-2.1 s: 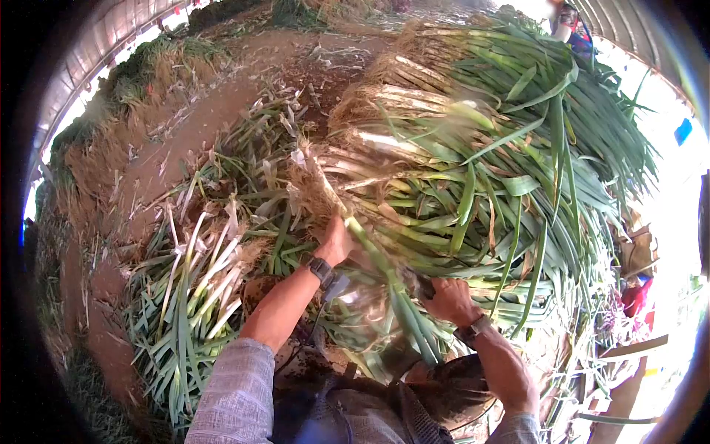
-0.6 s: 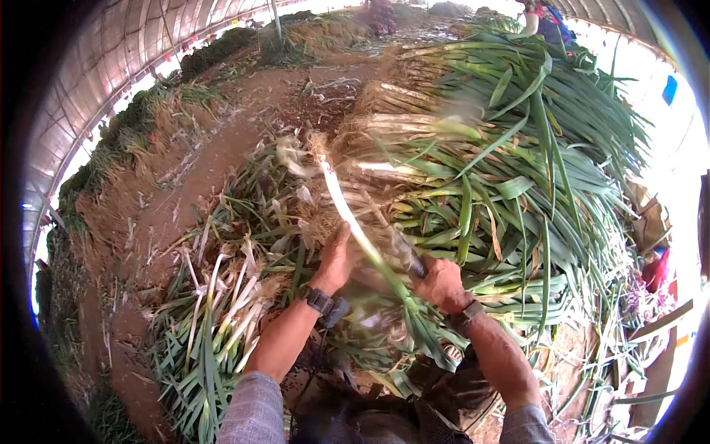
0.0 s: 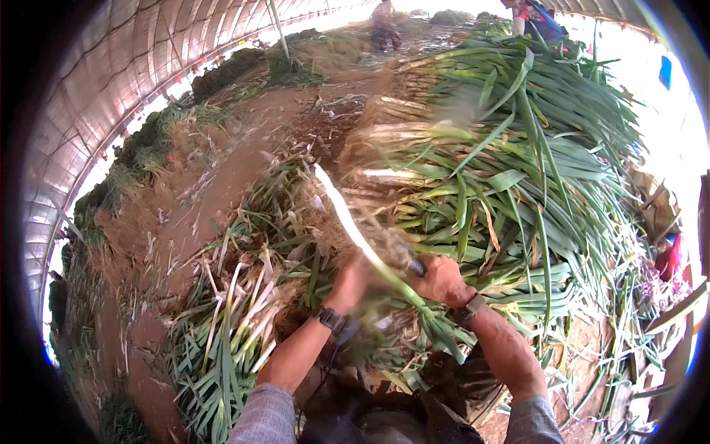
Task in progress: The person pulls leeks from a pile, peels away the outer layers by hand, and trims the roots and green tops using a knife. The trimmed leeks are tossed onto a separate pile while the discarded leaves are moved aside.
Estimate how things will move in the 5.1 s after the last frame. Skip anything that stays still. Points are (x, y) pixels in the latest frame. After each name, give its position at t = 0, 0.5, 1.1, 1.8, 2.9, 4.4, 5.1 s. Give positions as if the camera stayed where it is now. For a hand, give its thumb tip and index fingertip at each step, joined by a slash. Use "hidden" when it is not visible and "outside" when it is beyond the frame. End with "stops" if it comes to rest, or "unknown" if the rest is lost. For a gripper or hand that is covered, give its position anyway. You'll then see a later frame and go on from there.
black-handled knife: (406, 258) (430, 283) (463, 302) (515, 323) (434, 273) (405, 263) (417, 260)
leek with curved white stem: (380, 266) (321, 242) (140, 275) hidden hidden hidden hidden
thick leek with loose outer skin: hidden hidden (426, 280) (444, 287) (401, 296) (378, 283) (358, 252)
left hand: (360, 247)/(375, 243) (262, 203)/(277, 201) (128, 214)/(122, 212) (415, 266)/(421, 270) (378, 250)/(377, 251) (342, 232)/(355, 235) (310, 197)/(325, 198)
right hand: (408, 272)/(421, 268) (435, 295)/(448, 288) (469, 311)/(481, 305) (522, 333)/(538, 334) (439, 282)/(447, 275) (409, 275)/(419, 261) (420, 273)/(428, 266)

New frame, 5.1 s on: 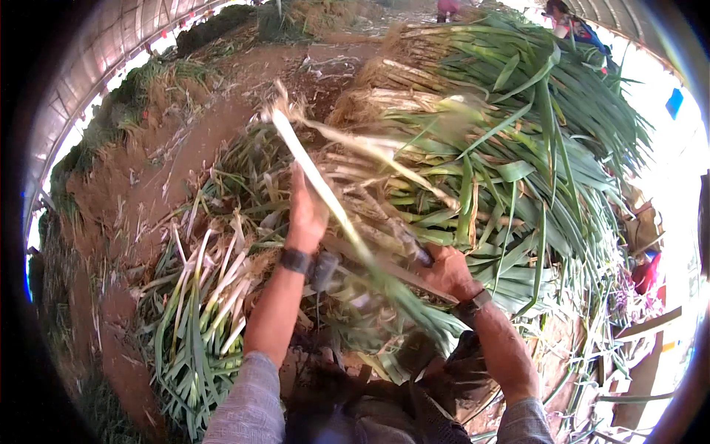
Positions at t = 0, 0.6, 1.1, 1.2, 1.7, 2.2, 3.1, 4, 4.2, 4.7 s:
black-handled knife: (413, 246) (411, 277) (398, 257) (398, 255) (405, 251) (413, 232) (432, 275) (423, 270) (402, 259) (442, 266)
thick leek with loose outer skin: (353, 236) (330, 230) (343, 220) (345, 218) (361, 217) (374, 248) (278, 219) hidden hidden hidden
left hand: (296, 164)/(314, 166) (319, 190)/(321, 191) (301, 171)/(329, 169) (303, 172)/(330, 172) (329, 177)/(352, 173) (355, 201)/(378, 215) (219, 146)/(255, 158) (376, 262)/(377, 266) (388, 272)/(390, 270) (391, 246)/(391, 243)
right hand: (416, 262)/(424, 254) (416, 292)/(424, 274) (404, 278)/(415, 258) (404, 272)/(416, 258) (410, 267)/(422, 257) (416, 250)/(429, 248) (438, 284)/(448, 279) (429, 280)/(442, 274) (405, 265)/(420, 261) (444, 277)/(462, 273)

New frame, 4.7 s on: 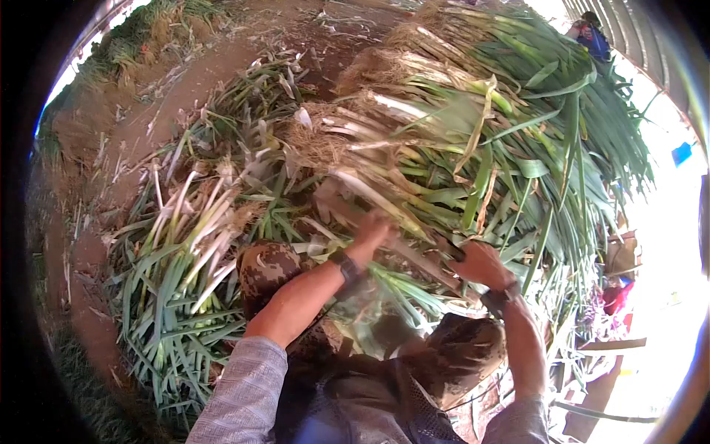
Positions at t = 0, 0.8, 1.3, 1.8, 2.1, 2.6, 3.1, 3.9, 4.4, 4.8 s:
black-handled knife: (446, 246) (477, 290) (457, 267) (460, 278) (449, 261) (441, 252) (424, 258) (409, 241) (410, 260) (403, 266)
long straight leek: (402, 220) (411, 236) (398, 227) (398, 232) (394, 229) (391, 232) (399, 263) (387, 279) (382, 272) (254, 164)
left hand: (393, 216)/(393, 213) (375, 193)/(378, 196) (372, 193)/(368, 194) (375, 192)/(369, 193) (358, 186)/(369, 195) (378, 209)/(381, 209) (385, 239)/(391, 240) (383, 268)/(387, 265) (376, 264)/(378, 263) (203, 99)/(212, 117)
right hand: (448, 258)/(464, 257) (487, 300)/(496, 298) (461, 274)/(467, 265) (469, 287)/(478, 285) (448, 267)/(458, 263) (443, 259)/(453, 257) (425, 263)/(437, 258) (408, 249)/(418, 241) (414, 271)/(421, 262) (421, 278)/(425, 273)

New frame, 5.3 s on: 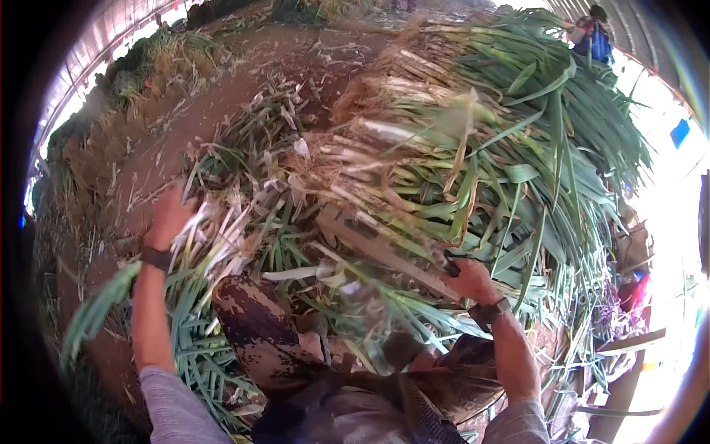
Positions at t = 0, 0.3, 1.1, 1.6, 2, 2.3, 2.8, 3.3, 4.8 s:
black-handled knife: (443, 261) (439, 272) (427, 305) (413, 294) (421, 284) (424, 280) (426, 278) (412, 267) (401, 244)
leek with forked green leaves: (372, 283) (372, 283) (381, 280) (362, 265) (335, 249) (355, 235) (372, 238) (364, 235) (379, 252)
left hand: (189, 193)/(183, 180) (363, 259)/(364, 264) (355, 268)/(356, 271) (357, 268)/(357, 264) (317, 220)/(322, 225) (332, 188)/(336, 199) (353, 192)/(353, 203) (333, 195)/(338, 199) (376, 236)/(378, 235)
right hand: (443, 274)/(451, 267) (439, 282)/(451, 281) (431, 310)/(443, 311) (416, 299)/(426, 295) (425, 294)/(432, 285) (431, 289)/(437, 278) (427, 286)/(437, 277) (413, 274)/(423, 271) (400, 250)/(414, 245)

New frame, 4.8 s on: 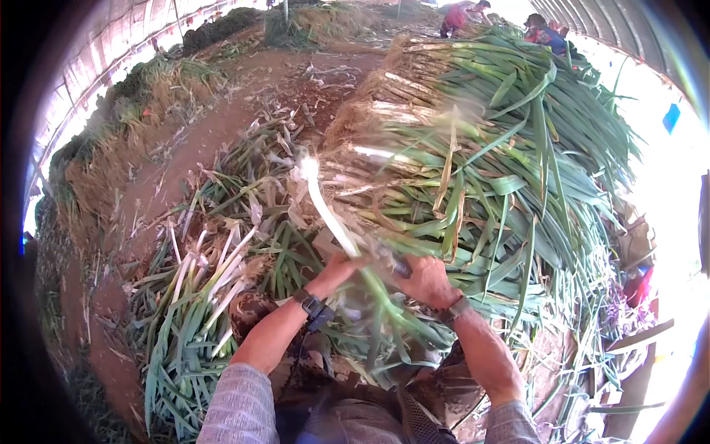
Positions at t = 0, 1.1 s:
black-handled knife: (392, 263) (398, 280)
leek with forked green leaves: (366, 272) (339, 253)
left hand: (368, 257)/(371, 256) (318, 214)/(323, 214)
right hand: (390, 269)/(405, 263) (404, 290)/(409, 275)

